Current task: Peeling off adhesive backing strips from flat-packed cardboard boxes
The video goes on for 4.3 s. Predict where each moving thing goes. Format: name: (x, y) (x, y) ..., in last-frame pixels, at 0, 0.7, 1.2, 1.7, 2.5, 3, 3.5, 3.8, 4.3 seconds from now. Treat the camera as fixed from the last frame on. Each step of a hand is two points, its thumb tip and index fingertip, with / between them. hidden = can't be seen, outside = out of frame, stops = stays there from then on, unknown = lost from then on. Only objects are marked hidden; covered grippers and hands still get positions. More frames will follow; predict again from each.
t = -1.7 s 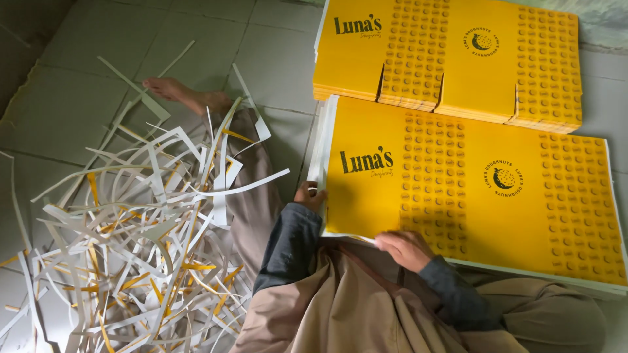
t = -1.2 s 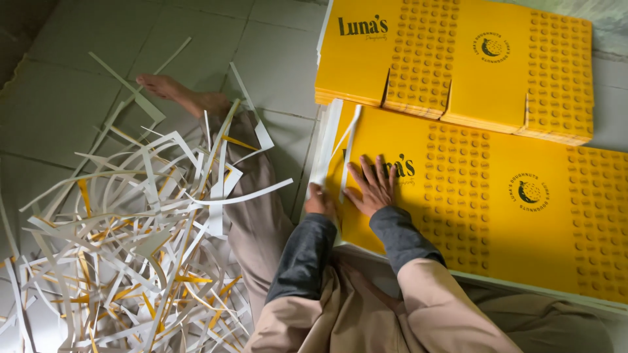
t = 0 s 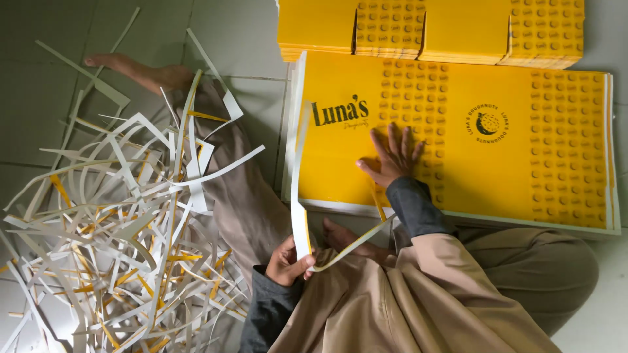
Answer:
yellow Luna's flat box sheet: (453, 139) (453, 139) (453, 139) (453, 139) (453, 139) (436, 121) (429, 128) (425, 129) (420, 133)
long white edge strip: (302, 235) (342, 195) (374, 185) (374, 168) (380, 164) (371, 168) (373, 172) (379, 173) (380, 165)
left hand: (314, 256)/(311, 245) (386, 202)/(387, 209) (401, 193)/(409, 189) (475, 228)/(460, 211) (506, 191)/(507, 183) (488, 192)/(497, 168) (489, 184)/(505, 159) (491, 184)/(507, 158) (490, 196)/(495, 166)
right hand: (361, 163)/(372, 133) (431, 190)/(436, 161) (481, 183)/(481, 166) (508, 195)/(506, 174) (556, 192)/(588, 187) (604, 187)/(609, 187) (557, 146)/(564, 151) (605, 154)/(601, 159) (549, 179)/(553, 178)

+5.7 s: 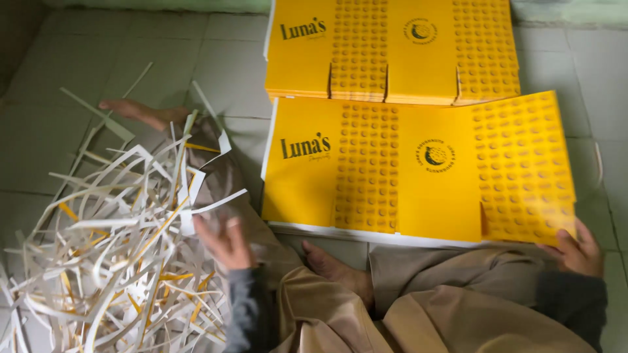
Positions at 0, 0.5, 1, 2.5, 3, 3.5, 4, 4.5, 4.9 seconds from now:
yellow Luna's flat box sheet: (412, 167) (429, 133) (391, 59) (380, 52) stops
yellow Luna's flat box sheet: hidden (409, 164) (409, 164) (409, 164) (409, 164) (409, 164) (411, 165) (424, 170) (429, 164)
long white edge strip: hidden hidden hidden hidden hidden hidden hidden (311, 173) (315, 204)
left hand: (230, 222)/(196, 223) (285, 194)/(260, 179) (266, 106)/(256, 97) (296, 181)/(283, 161) (301, 177)/(279, 157) (293, 185)/(279, 171) (289, 186)/(281, 177) (312, 187)/(304, 176) (298, 181)/(294, 175)
right hand: (559, 227)/(565, 212) (574, 201)/(591, 183) (521, 114)/(526, 114) (406, 100)/(406, 99) (358, 101)/(357, 98) (303, 208)/(297, 184) (303, 218)/(305, 215) (328, 223)/(331, 224) (317, 174)/(314, 157)

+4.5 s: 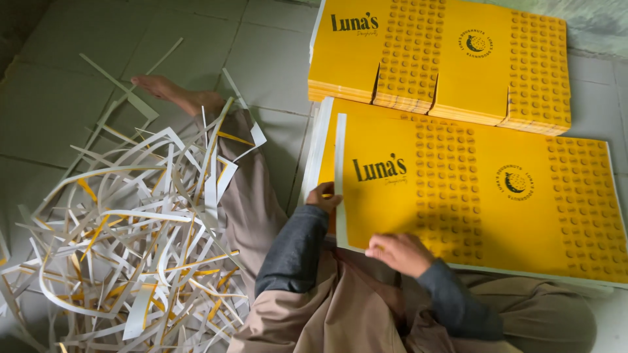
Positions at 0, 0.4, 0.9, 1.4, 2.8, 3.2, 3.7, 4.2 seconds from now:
yellow Luna's flat box sheet: (479, 196) (487, 192) (481, 197) (466, 189) (441, 179) (423, 176) (424, 170) (414, 172)
long white edge strip: (341, 181) (343, 214) (333, 225) (306, 191) (369, 251) (385, 238) (427, 233) (401, 242)
left hand: (341, 196)/(332, 183) (327, 188)/(323, 181) (327, 201)/(323, 205) (330, 214)/(311, 210) (395, 261)/(404, 261) (461, 251)/(452, 246) (475, 235)/(483, 235) (508, 226)/(517, 202)
right hand: (370, 243)/(372, 244) (355, 185)/(354, 166) (350, 143)/(354, 125) (376, 200)/(379, 175) (420, 211)/(415, 196) (481, 244)/(485, 211) (517, 219)/(525, 206) (570, 238)/(577, 244)

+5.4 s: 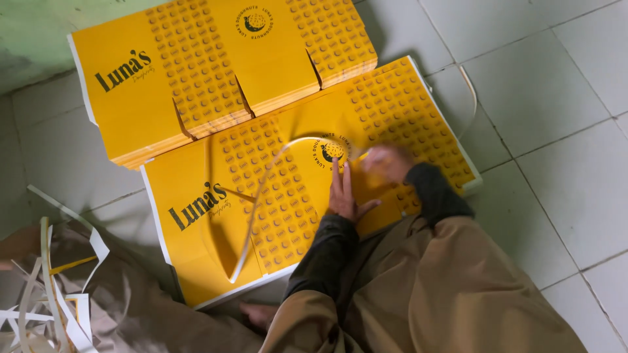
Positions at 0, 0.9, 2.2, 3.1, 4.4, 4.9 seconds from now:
yellow Luna's flat box sheet: (304, 176) (308, 170) (208, 44) (189, 29) (211, 84) (211, 84)
long white edge strip: (270, 172) outside hidden hidden hidden hidden
long white edge strip: hidden hidden hidden hidden (188, 238) (202, 243)
left hand: (379, 199)/(348, 162) outside (119, 162)/(103, 157) (131, 133)/(97, 132) (195, 254)/(182, 250) (205, 249)/(192, 248)
right hand: (371, 158)/(373, 154) (445, 180)/(457, 169) (366, 46)/(373, 39) (329, 35)/(354, 14) (230, 292)/(232, 292) (224, 285)/(218, 279)

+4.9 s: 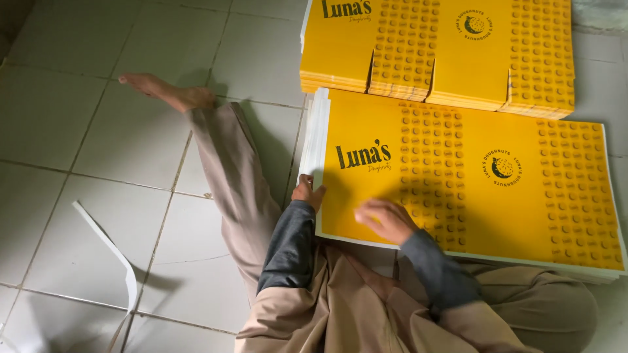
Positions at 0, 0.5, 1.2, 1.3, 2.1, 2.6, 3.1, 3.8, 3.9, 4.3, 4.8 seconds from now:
yellow Luna's flat box sheet: (466, 181) (464, 177) (462, 172) (465, 170) (443, 174) (446, 172) (447, 172) (429, 166) (432, 166) (441, 165) (437, 168)
long white edge strip: (323, 181) (311, 158) (309, 189) (318, 207) (258, 201) (345, 234) (369, 231) (386, 236) (384, 237) (381, 236) (391, 230)
left hand: (323, 187)/(311, 180) (294, 188)/(291, 190) (334, 231)/(319, 216) (328, 230)/(326, 220) (301, 225)/(329, 197) (437, 263)/(443, 271) (444, 226)/(433, 213) (520, 243)/(528, 222) (522, 245)/(526, 223) (528, 235)/(533, 213) (527, 239)/(534, 217)
right hand: (357, 222)/(354, 214) (330, 168)/(332, 145) (361, 173)/(360, 149) (380, 193)/(385, 165) (441, 237)/(436, 208) (447, 226)/(437, 205) (569, 212)/(575, 197) (598, 247)/(601, 250) (613, 239)/(621, 243) (546, 184)/(559, 180) (610, 218)/(610, 217)

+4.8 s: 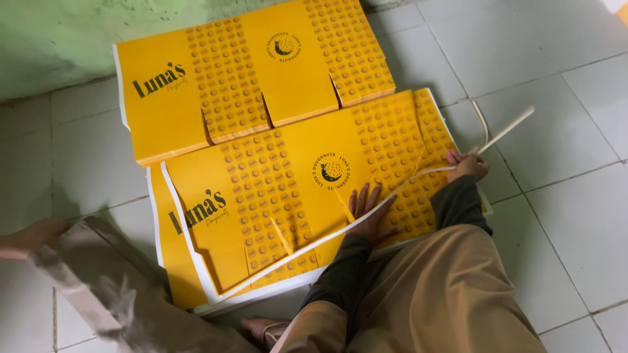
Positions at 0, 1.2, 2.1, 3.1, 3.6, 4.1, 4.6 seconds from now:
yellow Luna's flat box sheet: (299, 188) (314, 176) (309, 186) (260, 64) (258, 54) (256, 49) (267, 62)
long white edge strip: (329, 238) (126, 324) (103, 328) stops
left hand: (399, 218)/(395, 196) outside (184, 267)/(166, 263) (145, 161)/(132, 155) (142, 136)/(128, 132) (161, 132)/(133, 129) (223, 242)/(192, 233)
right hand: (476, 155)/(477, 153) (430, 200)/(461, 178) (436, 192)/(448, 180) (382, 87)/(398, 72) (369, 66)/(377, 49) (359, 67)/(377, 47) (311, 181)/(305, 164)

